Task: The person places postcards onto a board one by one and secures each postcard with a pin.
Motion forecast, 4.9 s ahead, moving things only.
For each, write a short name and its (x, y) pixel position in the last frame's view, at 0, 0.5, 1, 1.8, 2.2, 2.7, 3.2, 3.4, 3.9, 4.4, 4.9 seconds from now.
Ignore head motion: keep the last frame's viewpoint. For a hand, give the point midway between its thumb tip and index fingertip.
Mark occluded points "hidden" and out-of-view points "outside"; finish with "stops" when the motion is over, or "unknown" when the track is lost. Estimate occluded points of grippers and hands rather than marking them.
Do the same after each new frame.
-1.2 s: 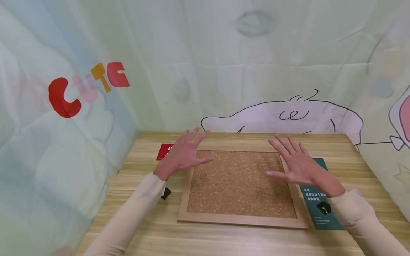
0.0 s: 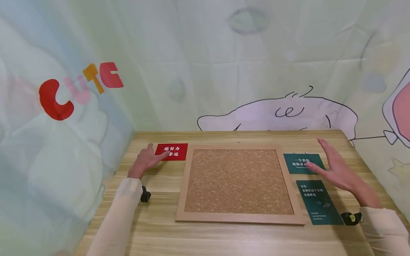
red postcard with white text: (171, 151) (171, 151) (171, 151) (171, 151) (171, 151) (171, 152) (171, 156) (170, 157) (169, 154) (171, 141) (190, 141)
left hand: (153, 149) (155, 155) (156, 155) (156, 155) (156, 155) (156, 155) (155, 158) (154, 159) (149, 158) (151, 146) (168, 146)
right hand: (303, 150) (312, 153) (305, 158) (279, 167) (278, 171) stops

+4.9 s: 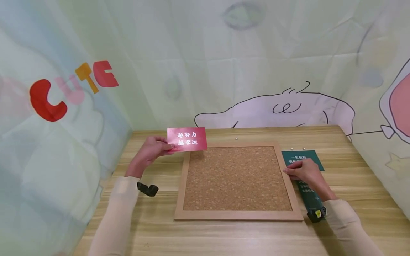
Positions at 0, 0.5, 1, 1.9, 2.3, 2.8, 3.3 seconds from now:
red postcard with white text: (187, 139) (203, 151) (208, 159) stops
left hand: (165, 145) (181, 153) (187, 160) (187, 163) (187, 161) stops

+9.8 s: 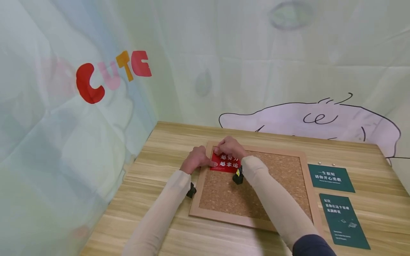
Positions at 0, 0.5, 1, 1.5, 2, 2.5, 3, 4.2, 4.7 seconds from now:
right hand: (209, 152) (210, 153) (211, 152) (211, 152) (211, 151) (212, 151) (211, 151) (212, 152) (213, 144)

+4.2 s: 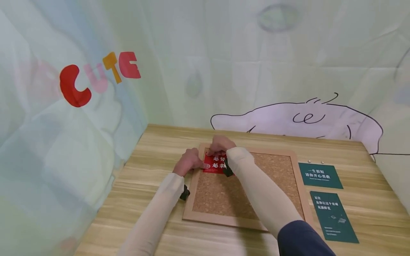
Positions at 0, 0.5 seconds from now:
right hand: (204, 154) (205, 146)

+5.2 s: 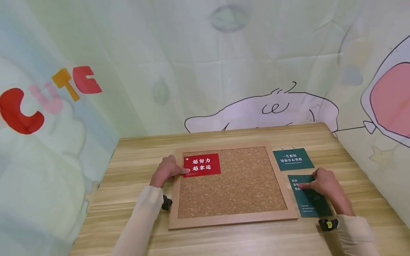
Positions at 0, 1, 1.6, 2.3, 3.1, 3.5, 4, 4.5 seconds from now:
dark green portrait postcard with planet drawing: (309, 195) (300, 167) (269, 158) (258, 162) stops
left hand: (175, 168) (175, 167) (176, 168) (175, 167) (175, 168) (175, 167) (177, 167) (202, 145)
right hand: (297, 180) (284, 151) (257, 143) (247, 150) (246, 153) (248, 151) (249, 147) (248, 146)

